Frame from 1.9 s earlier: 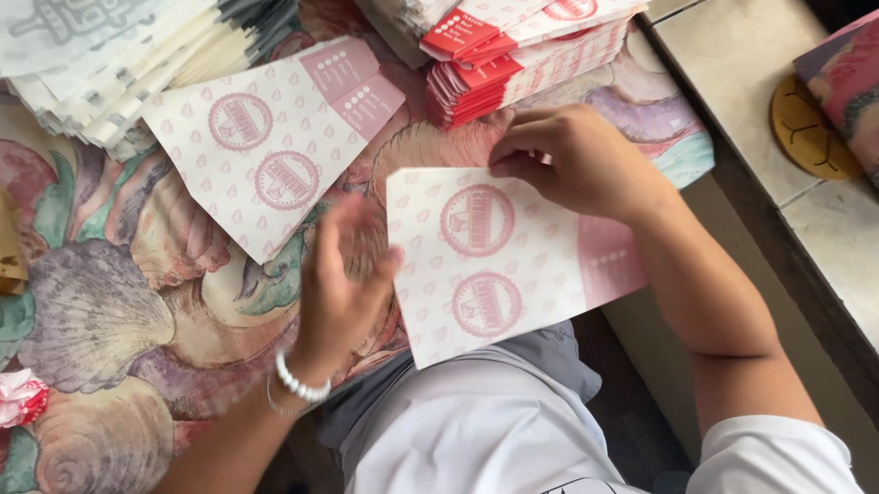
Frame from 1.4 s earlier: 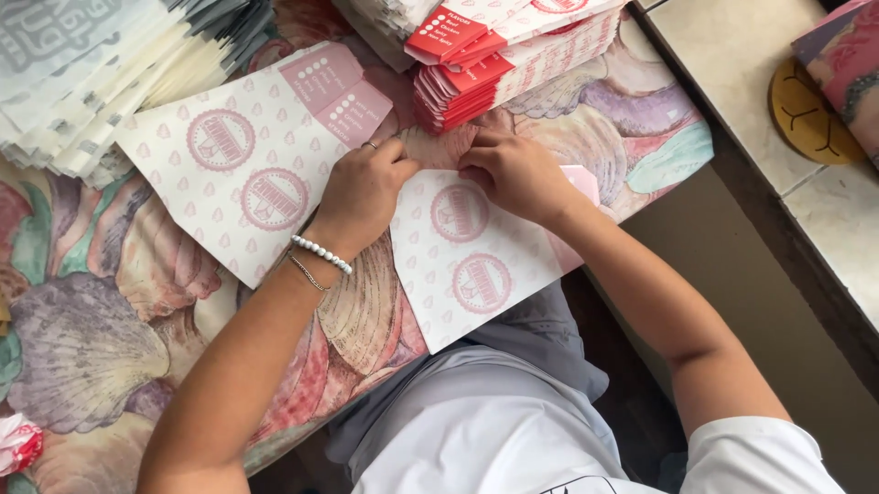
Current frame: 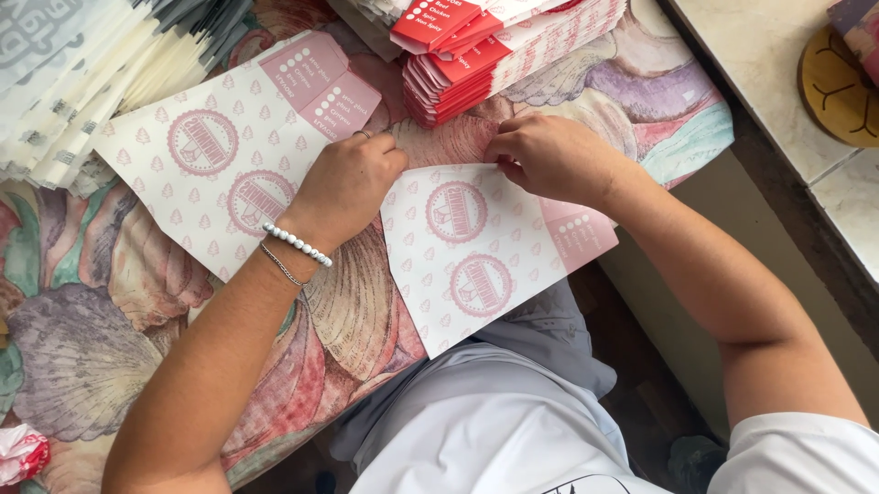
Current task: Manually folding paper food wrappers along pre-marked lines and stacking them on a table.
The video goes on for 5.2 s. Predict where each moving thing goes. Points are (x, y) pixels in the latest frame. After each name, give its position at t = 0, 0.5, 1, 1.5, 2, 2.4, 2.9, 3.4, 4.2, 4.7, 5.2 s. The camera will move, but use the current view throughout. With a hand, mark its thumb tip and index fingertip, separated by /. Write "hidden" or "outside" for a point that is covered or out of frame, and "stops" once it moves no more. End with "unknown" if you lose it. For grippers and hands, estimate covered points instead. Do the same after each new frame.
left hand: (390, 163)/(392, 172) (395, 169)/(403, 171) (404, 183)/(409, 184) (379, 177)/(378, 188) (424, 208)/(438, 176) (424, 212)/(438, 174) (430, 195)/(449, 169) (440, 173)/(449, 170) (435, 169)/(442, 173) (433, 171)/(444, 173) (469, 169)/(474, 172)
right hand: (503, 166)/(500, 163) (515, 171)/(497, 167) (511, 177)/(481, 185) (506, 175)/(458, 180) (524, 175)/(487, 179) (582, 163)/(553, 160) (571, 166)/(564, 167) stops

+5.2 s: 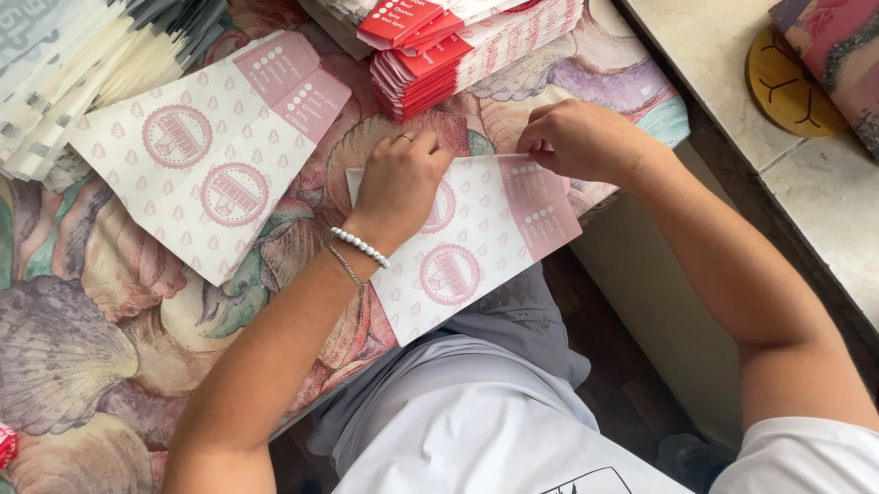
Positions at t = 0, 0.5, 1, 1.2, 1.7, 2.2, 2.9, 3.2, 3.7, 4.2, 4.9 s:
left hand: (436, 162)/(441, 165) (434, 158)/(440, 164) (420, 157)/(426, 165) (417, 160)/(427, 167) (425, 187)/(459, 161) (417, 193)/(455, 166) (389, 168)/(405, 161) (391, 161)/(399, 164) (377, 162)/(388, 164) (383, 162)/(393, 165) (379, 163)/(384, 170)
right hand: (533, 159)/(526, 156) (532, 158)/(526, 157) (530, 157)/(529, 157) (532, 160)/(531, 160) (532, 174)/(524, 175) (530, 172)/(515, 174) (542, 163)/(524, 167) (517, 168)/(505, 159) (503, 160)/(505, 164) (504, 164)/(505, 163) (503, 168)/(505, 166)

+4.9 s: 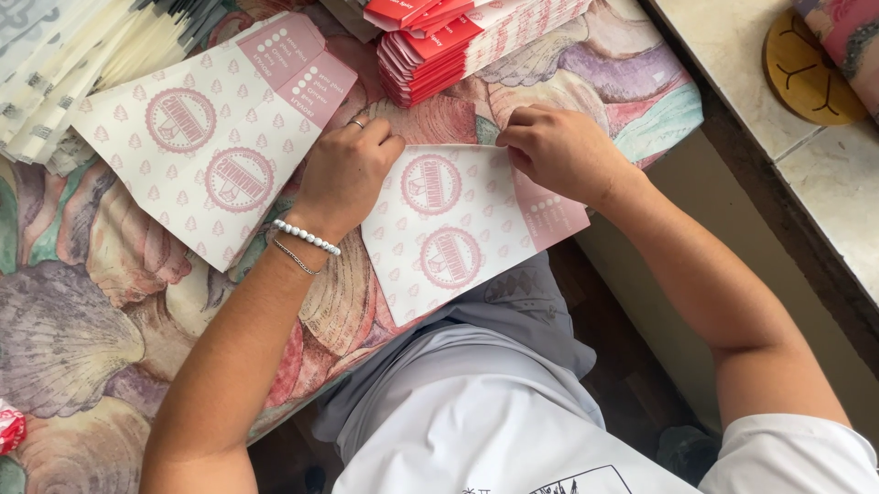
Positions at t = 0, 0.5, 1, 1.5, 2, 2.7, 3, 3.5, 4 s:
left hand: (385, 146)/(390, 153) (381, 167)/(416, 149) (396, 172)/(435, 146) (403, 182)/(441, 155) (436, 187)/(446, 147) (435, 192)/(443, 149) (435, 190)/(441, 148) (434, 191)/(444, 148) (394, 198)/(349, 137)
right hand: (512, 153)/(513, 151) (511, 163)/(510, 164) (519, 167)/(507, 155) (523, 174)/(475, 154) (528, 175)/(504, 147) (541, 179)/(530, 161) (540, 189)/(520, 158) (534, 173)/(508, 143) (541, 168)/(524, 134)

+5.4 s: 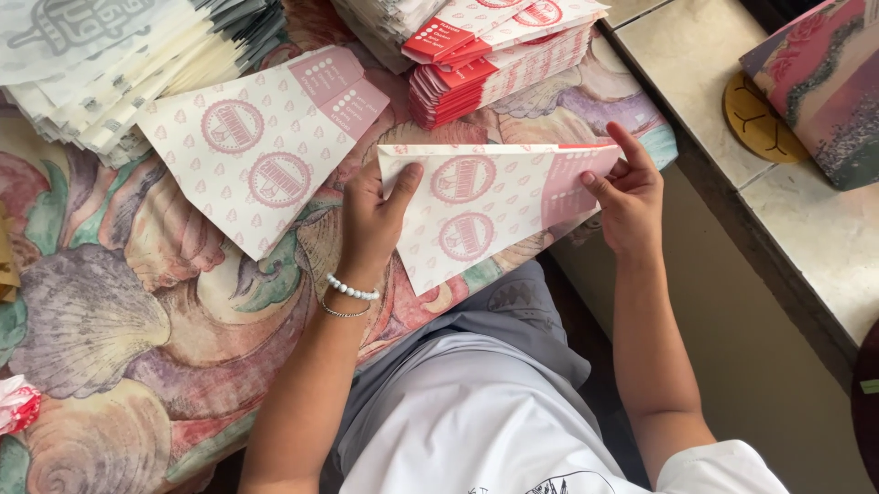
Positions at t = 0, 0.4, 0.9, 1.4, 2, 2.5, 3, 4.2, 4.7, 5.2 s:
red and white paper food wrapper: (483, 203) (528, 180) (543, 200) (548, 208) (564, 211) (589, 206) (554, 208) (487, 196) (496, 215) (493, 221)
left hand: (418, 164)/(418, 176) (551, 231)/(502, 105) (563, 156)/(564, 148) (557, 175)/(556, 166) (572, 180)/(570, 178) (569, 170)/(571, 160) (378, 192)/(362, 129) (386, 196)/(389, 190) (405, 251)/(413, 249) (406, 261)/(410, 256)
right hand: (585, 176)/(616, 127) (636, 162)/(686, 75) (619, 163)/(662, 69) (609, 194)/(618, 129) (627, 150)/(622, 156) (737, 222)/(737, 86) (595, 182)/(619, 167) (475, 270)/(466, 265) (426, 294)/(425, 266) (441, 269)/(433, 261)

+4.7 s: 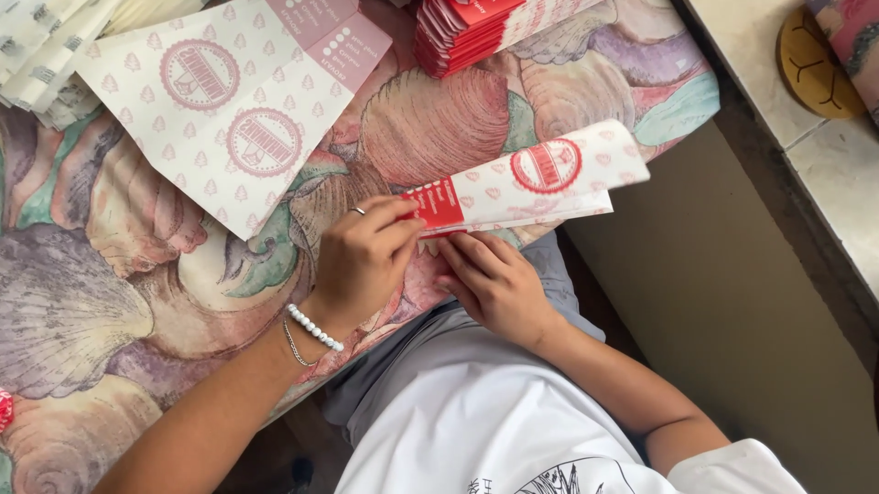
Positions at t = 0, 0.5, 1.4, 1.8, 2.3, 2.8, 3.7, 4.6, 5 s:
red and white paper food wrapper: (519, 184) (516, 191) (511, 191) (511, 188) (509, 170) (507, 164) stops
right hand: (439, 274)/(439, 243) (456, 245)/(446, 236) (452, 240)/(455, 236) (484, 234)/(483, 232) (486, 214)/(481, 213) (493, 206)/(490, 207) (513, 204)/(512, 202) (510, 209)/(508, 208) (514, 201)/(512, 204)

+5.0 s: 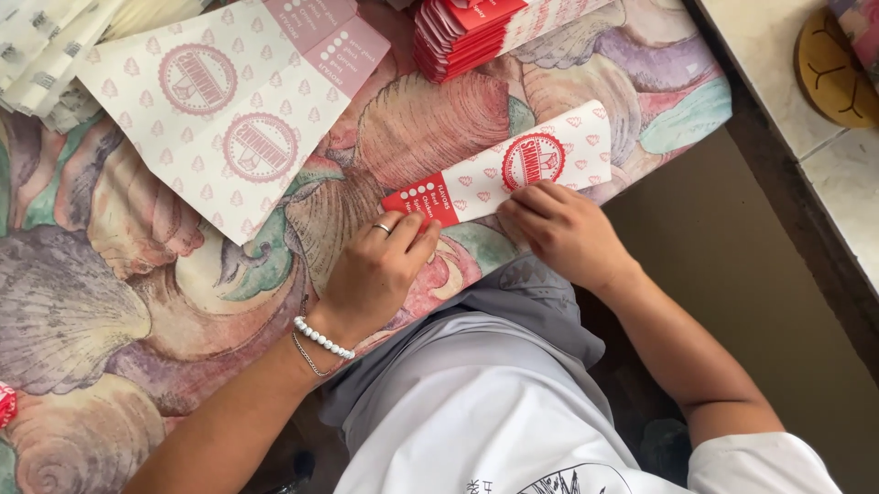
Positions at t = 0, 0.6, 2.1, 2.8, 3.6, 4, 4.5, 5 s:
left hand: (420, 240)/(431, 228) (421, 235)/(434, 230) (426, 235)/(432, 230) (430, 239)/(453, 225) (437, 241)/(455, 230) (445, 233)/(466, 225) (446, 211)/(461, 220) (455, 229)/(492, 198)
right hand: (512, 211)/(510, 213) (547, 203)/(538, 202) (460, 194)/(453, 188) (584, 122)/(579, 113) (581, 200)/(571, 195) (576, 198)/(569, 193) (576, 200)/(567, 196) (525, 170)/(501, 158)

